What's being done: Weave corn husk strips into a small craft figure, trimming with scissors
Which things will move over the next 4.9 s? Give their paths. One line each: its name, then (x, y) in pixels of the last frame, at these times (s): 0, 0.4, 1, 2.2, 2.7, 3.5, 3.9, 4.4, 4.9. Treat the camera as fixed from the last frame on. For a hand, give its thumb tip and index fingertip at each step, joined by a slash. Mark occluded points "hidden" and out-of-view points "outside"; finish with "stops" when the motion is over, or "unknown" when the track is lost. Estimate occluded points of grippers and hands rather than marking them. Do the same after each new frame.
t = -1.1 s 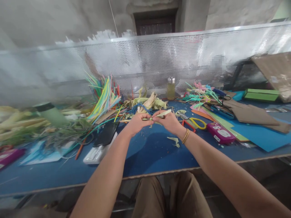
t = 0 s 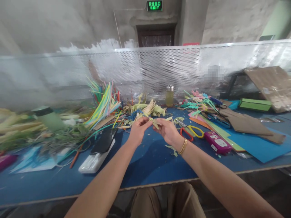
woven corn husk strips: (154, 122) (152, 120) (148, 119) (154, 122) (154, 122) (153, 123) (153, 123) (151, 122) (150, 121)
left hand: (154, 122)/(150, 123) (151, 121)/(147, 121) (149, 119)/(145, 120) (153, 125)/(153, 123) (152, 124)/(151, 124) (151, 125)/(152, 124) (152, 126)/(151, 127) (149, 123)/(148, 124) (149, 121)/(147, 123)
right hand: (156, 119)/(156, 121) (159, 120)/(160, 117) (152, 125)/(152, 125) (154, 122)/(159, 122) (154, 124)/(156, 124) (153, 123)/(158, 124) (152, 123)/(157, 123) (153, 123)/(152, 123) (152, 123)/(149, 124)

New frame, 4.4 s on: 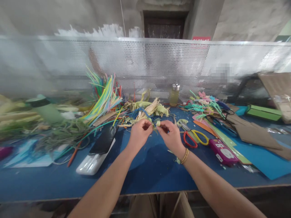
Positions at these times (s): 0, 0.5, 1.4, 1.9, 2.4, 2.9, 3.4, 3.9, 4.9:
woven corn husk strips: (156, 126) (155, 125) (157, 125) (158, 125) (158, 125) (157, 125) (157, 126) (158, 126) (165, 134)
left hand: (153, 126)/(151, 128) (153, 125)/(151, 127) (155, 127)/(155, 127) (156, 127)/(156, 127) (155, 128)/(156, 128) (156, 127)/(155, 126) (156, 127)/(155, 127) (157, 128)/(156, 128) (162, 135)/(161, 135)
right hand: (158, 127)/(157, 127) (156, 128)/(153, 129) (159, 128)/(158, 131) (160, 126)/(159, 130) (159, 126)/(160, 129) (159, 126)/(158, 126) (160, 128)/(159, 129) (162, 125)/(160, 127) (168, 118)/(170, 125)

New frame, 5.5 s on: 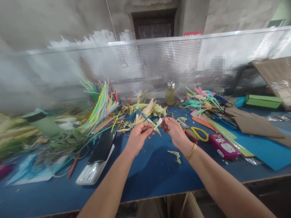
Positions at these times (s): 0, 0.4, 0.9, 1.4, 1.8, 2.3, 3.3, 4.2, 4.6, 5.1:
woven corn husk strips: (156, 127) (154, 124) (154, 125) (155, 128) (155, 127) (155, 128) (154, 132) (156, 137) (154, 140) (157, 137)
left hand: (154, 129)/(153, 128) (150, 127)/(148, 124) (154, 130)/(154, 124) (156, 131)/(154, 126) (152, 128)/(150, 119) (152, 128)/(149, 130) (154, 127)/(153, 132) (160, 135)/(158, 134) (163, 142)/(161, 140) (162, 136)/(161, 138)
right hand: (163, 119)/(162, 121) (159, 124)/(160, 128) (158, 127)/(155, 128) (156, 125)/(157, 127) (157, 125)/(159, 129) (157, 125)/(159, 129) (155, 128)/(160, 131) (159, 123)/(159, 122) (154, 132)/(153, 134) (156, 128)/(157, 129)

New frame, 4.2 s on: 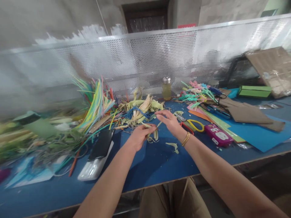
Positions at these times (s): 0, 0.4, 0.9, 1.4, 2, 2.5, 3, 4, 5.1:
woven corn husk strips: (154, 130) (152, 133) (154, 131) (157, 132) (149, 121) (146, 122) (148, 129) (156, 128) (147, 128)
left hand: (158, 129)/(155, 128) (160, 135)/(159, 133) (159, 129)/(159, 131) (161, 131)/(159, 132) (150, 120)/(149, 122) (152, 123)/(148, 126) (157, 134)/(155, 132) (157, 130)/(152, 131) (150, 121)/(148, 123)
right hand: (156, 117)/(156, 116) (152, 126)/(151, 128) (153, 122)/(155, 123) (157, 115)/(159, 116) (151, 124)/(153, 125) (154, 123)/(155, 127) (149, 128)/(149, 125) (155, 118)/(159, 122) (150, 128)/(148, 129)

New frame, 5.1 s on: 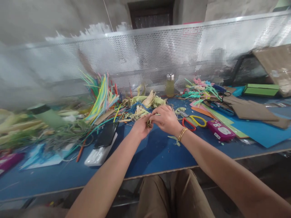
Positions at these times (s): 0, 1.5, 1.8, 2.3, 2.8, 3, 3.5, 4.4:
woven corn husk strips: (150, 121) (158, 118) (157, 116) (156, 118) (153, 114) (155, 114) (156, 116) (156, 117)
left hand: (153, 114)/(151, 115) (160, 122)/(158, 122) (158, 117)/(159, 118) (160, 118)/(156, 120) (156, 116)/(154, 116) (158, 117)/(156, 117) (158, 115)/(156, 120) (160, 118)/(157, 118)
right hand: (152, 120)/(150, 121) (160, 111)/(162, 113) (161, 109)/(164, 112) (158, 113)/(160, 115) (163, 105)/(159, 111) (156, 111)/(159, 116) stops

